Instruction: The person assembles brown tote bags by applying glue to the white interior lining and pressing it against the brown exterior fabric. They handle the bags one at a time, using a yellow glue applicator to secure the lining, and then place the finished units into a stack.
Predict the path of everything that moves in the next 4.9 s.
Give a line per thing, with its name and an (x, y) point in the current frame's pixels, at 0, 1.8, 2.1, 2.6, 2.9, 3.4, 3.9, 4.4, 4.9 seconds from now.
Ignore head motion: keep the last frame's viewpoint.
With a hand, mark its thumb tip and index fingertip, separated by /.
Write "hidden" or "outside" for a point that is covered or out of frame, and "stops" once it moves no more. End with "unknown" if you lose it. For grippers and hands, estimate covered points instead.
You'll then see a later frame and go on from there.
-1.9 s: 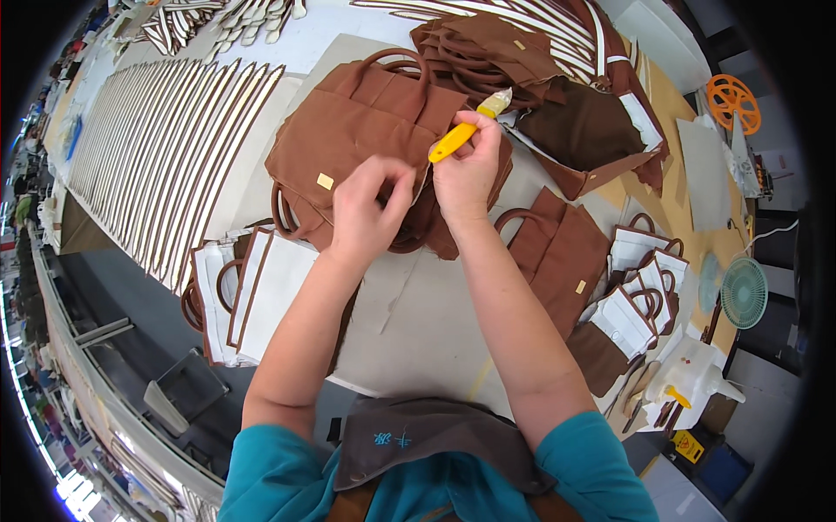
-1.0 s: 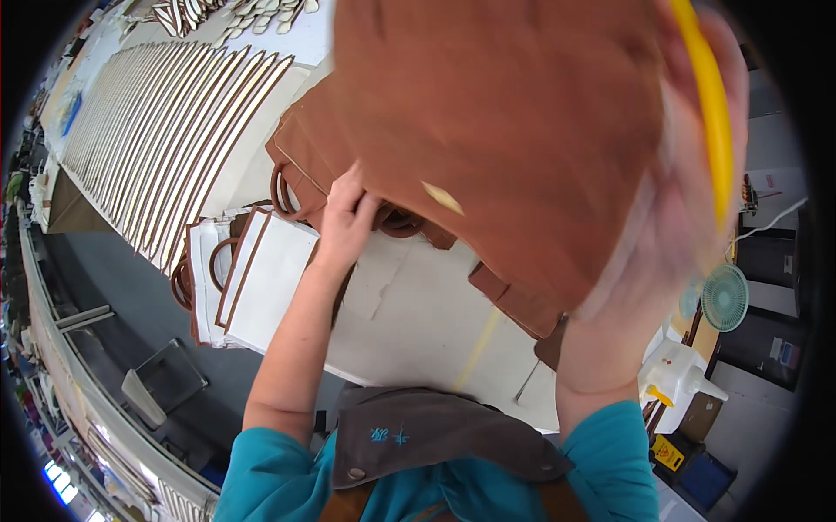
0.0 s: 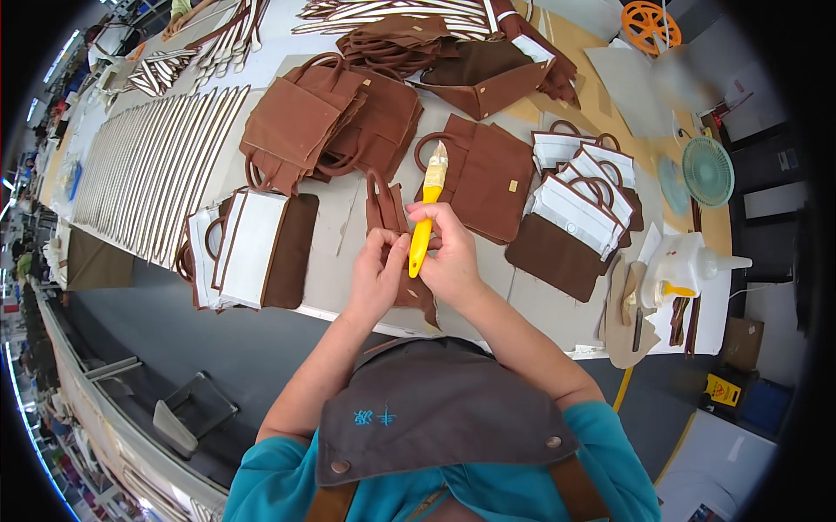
yellow glue brush: (427, 209) (509, 205) (509, 200) (515, 204) (509, 195) (582, 218) (539, 223) (556, 228) (546, 225)
brown bag panel with gold tag: (396, 254) (442, 280) (448, 274) (446, 271) (445, 270) (441, 265) (442, 266) (448, 265) (449, 267)
left hand: (407, 242)/(400, 244) (469, 234)/(466, 230) (467, 232)/(464, 229) (467, 228)/(463, 226) (471, 226)/(467, 224) (477, 226)/(473, 224) (481, 224)/(476, 221) (485, 224)/(479, 223) (489, 229)/(483, 227)
right hand: (406, 241)/(416, 217) (482, 230)/(501, 201) (478, 225)/(499, 197) (482, 228)/(504, 198) (484, 225)/(503, 194) (575, 207)/(570, 214) (524, 212)/(524, 221) (534, 220)/(539, 221) (529, 212)/(529, 226)

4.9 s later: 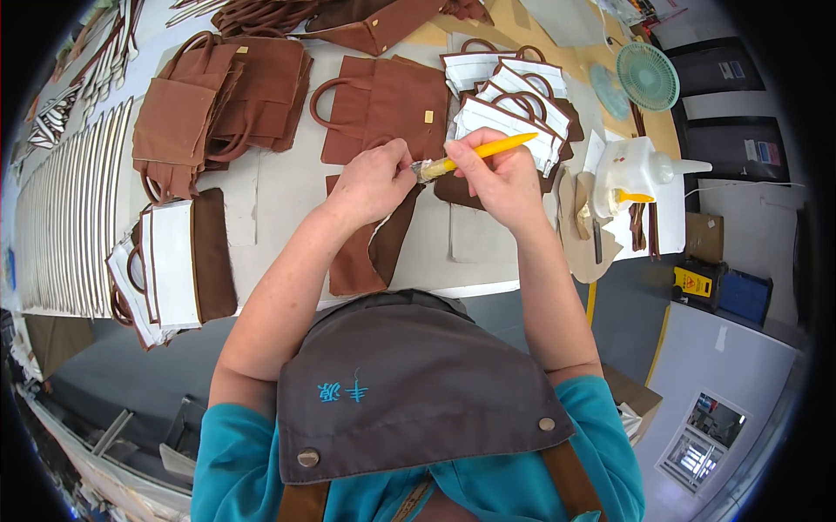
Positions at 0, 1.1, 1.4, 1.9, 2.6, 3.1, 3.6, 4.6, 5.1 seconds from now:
yellow glue brush: (473, 155) (442, 180) (532, 150) (440, 174) (362, 219) (426, 169) (420, 164) (403, 179) (392, 188)
brown bag panel with gold tag: (372, 227) (372, 239) (370, 241) (360, 234) (344, 229) (334, 232) (346, 225) (349, 247) (345, 248)
left hand: (407, 173)/(400, 171) (397, 179)/(390, 180) (386, 187)/(379, 190) (386, 196)/(382, 177) (320, 255)/(322, 267) (360, 201)/(345, 191) (385, 232)/(373, 211) (355, 196)/(356, 197) (344, 196)/(343, 198)
right hand: (448, 145)/(453, 160) (422, 179)/(429, 175) (516, 148)/(517, 145) (398, 216)/(432, 169) (347, 275)/(351, 234) (400, 209)/(408, 180) (394, 189)/(407, 169) (383, 212)/(388, 187) (386, 217)/(380, 199)

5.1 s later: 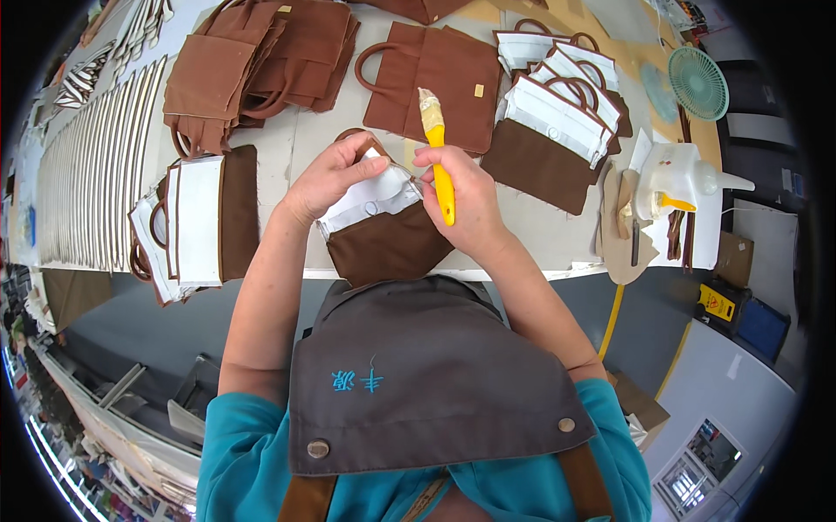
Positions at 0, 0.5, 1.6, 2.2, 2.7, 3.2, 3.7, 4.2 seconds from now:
yellow glue brush: (438, 157) (420, 152) (440, 117) (406, 114) (403, 108) (422, 106) (534, 115) (601, 186)
brown bag panel with gold tag: (381, 215) (377, 219) (393, 187) (381, 194) (382, 191) (387, 180) (382, 180) (398, 178)
left hand: (385, 161)/(383, 163) (381, 169)/(381, 166) (364, 146)/(350, 148) (372, 164)/(361, 166) (370, 154)/(361, 154) (376, 156)/(366, 160) (401, 146)/(394, 153) (410, 150)/(403, 159)
right hand: (428, 187)/(424, 166) (416, 191)/(407, 159) (419, 154)/(422, 121) (394, 148)/(389, 115) (391, 145)/(388, 116) (402, 140)/(403, 107) (535, 88)/(508, 107) (644, 189)/(612, 183)

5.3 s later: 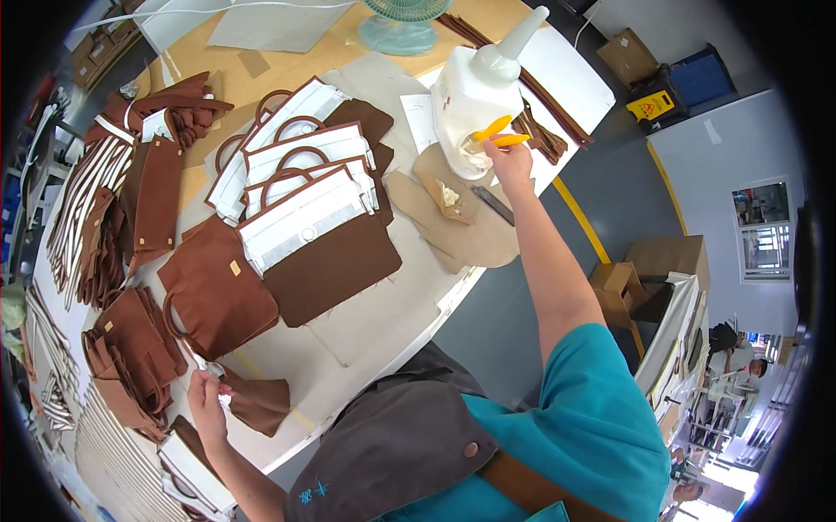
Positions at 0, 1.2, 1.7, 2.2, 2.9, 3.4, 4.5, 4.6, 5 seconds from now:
yellow glue brush: (499, 142) (515, 158) (492, 152) (494, 157) (266, 313) (197, 324) (195, 344) stops
brown bag panel with gold tag: (244, 395) (240, 397) (239, 392) (239, 394) (230, 396) (222, 389) (228, 380) stops
left hand: (211, 373)/(217, 382) (206, 376)/(210, 384) (205, 370)/(208, 373) (210, 373)/(215, 372) (220, 373)/(226, 376) (222, 369)/(219, 370) (217, 352)/(223, 355) (217, 353)/(224, 355) (221, 350)/(228, 349)
right hand: (486, 143)/(492, 141) (503, 155)/(505, 154) (486, 155)/(488, 152) (486, 159)/(490, 159) (268, 333)/(251, 309) (219, 350)/(185, 331) (171, 346)/(203, 352) (174, 350)/(205, 352) (185, 365)/(208, 358)

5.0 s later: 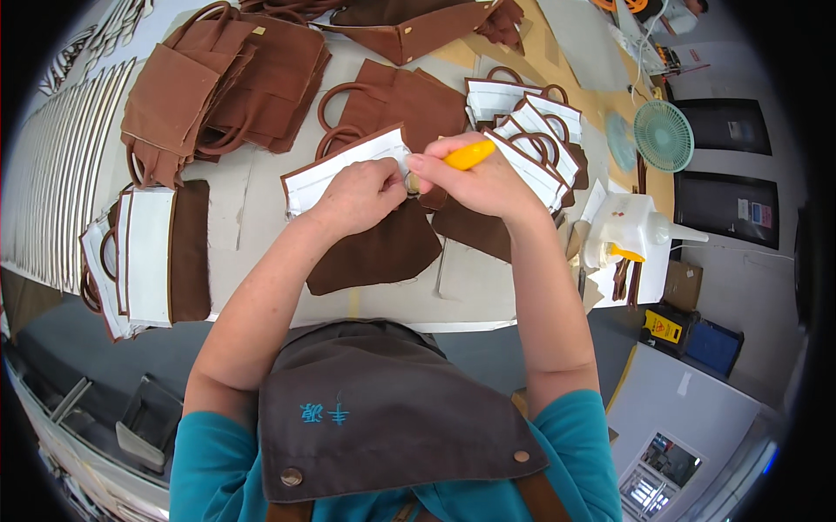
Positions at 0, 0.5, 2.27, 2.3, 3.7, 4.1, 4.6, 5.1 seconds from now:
yellow glue brush: (451, 163) (493, 174) (522, 187) (510, 192) (318, 284) (402, 213) (410, 172) (354, 244)
brown bag panel with gold tag: (366, 215) (363, 209) (368, 208) (372, 210) (287, 245) (343, 215) (359, 217) (301, 244)
left hand: (399, 184)/(390, 189) (396, 179)/(387, 185) (401, 192)/(393, 199) (402, 195)/(394, 202) (253, 305)/(317, 262) (323, 280)/(330, 226) (301, 228)/(301, 216) (284, 231)/(298, 209)
right hand: (413, 164)/(426, 184) (453, 157)/(461, 182) (471, 196)/(504, 174) (458, 208)/(495, 184) (320, 323)/(305, 302) (368, 256)/(379, 224) (363, 238)/(381, 190) (346, 304)/(339, 271)

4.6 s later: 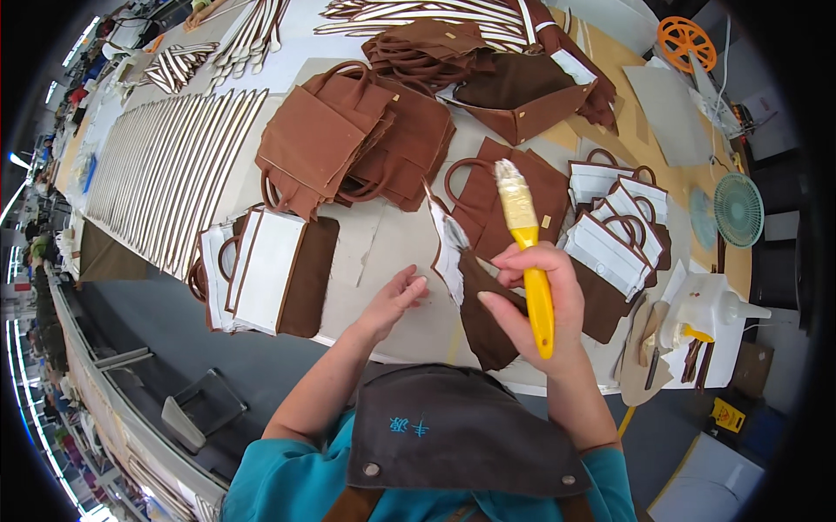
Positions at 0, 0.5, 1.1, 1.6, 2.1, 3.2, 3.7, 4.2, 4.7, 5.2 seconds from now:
yellow glue brush: (528, 254) (478, 302) (557, 271) (570, 251) (556, 252) (547, 248) stops
brown bag panel with gold tag: (477, 281) (421, 293) (469, 286) (472, 241) stops
brown bag panel with handle: (320, 130) (320, 130) (320, 130) (320, 130) (320, 130) (320, 130) (320, 130) (316, 124) (301, 127) (309, 130)
left hand: (422, 280)/(419, 269) (406, 280)/(418, 263) (412, 264)/(413, 262) (430, 196)/(422, 173) (590, 495)/(593, 474) (358, 159)/(326, 130) (366, 144)/(340, 114) (315, 115)/(321, 118) (295, 115)/(309, 119) (306, 121)/(317, 120)
right hand: (485, 299)/(507, 266) (462, 347)/(467, 320) (525, 288)/(544, 269) (544, 261)/(561, 243) (527, 263)/(545, 240) (522, 261)/(535, 240) stops

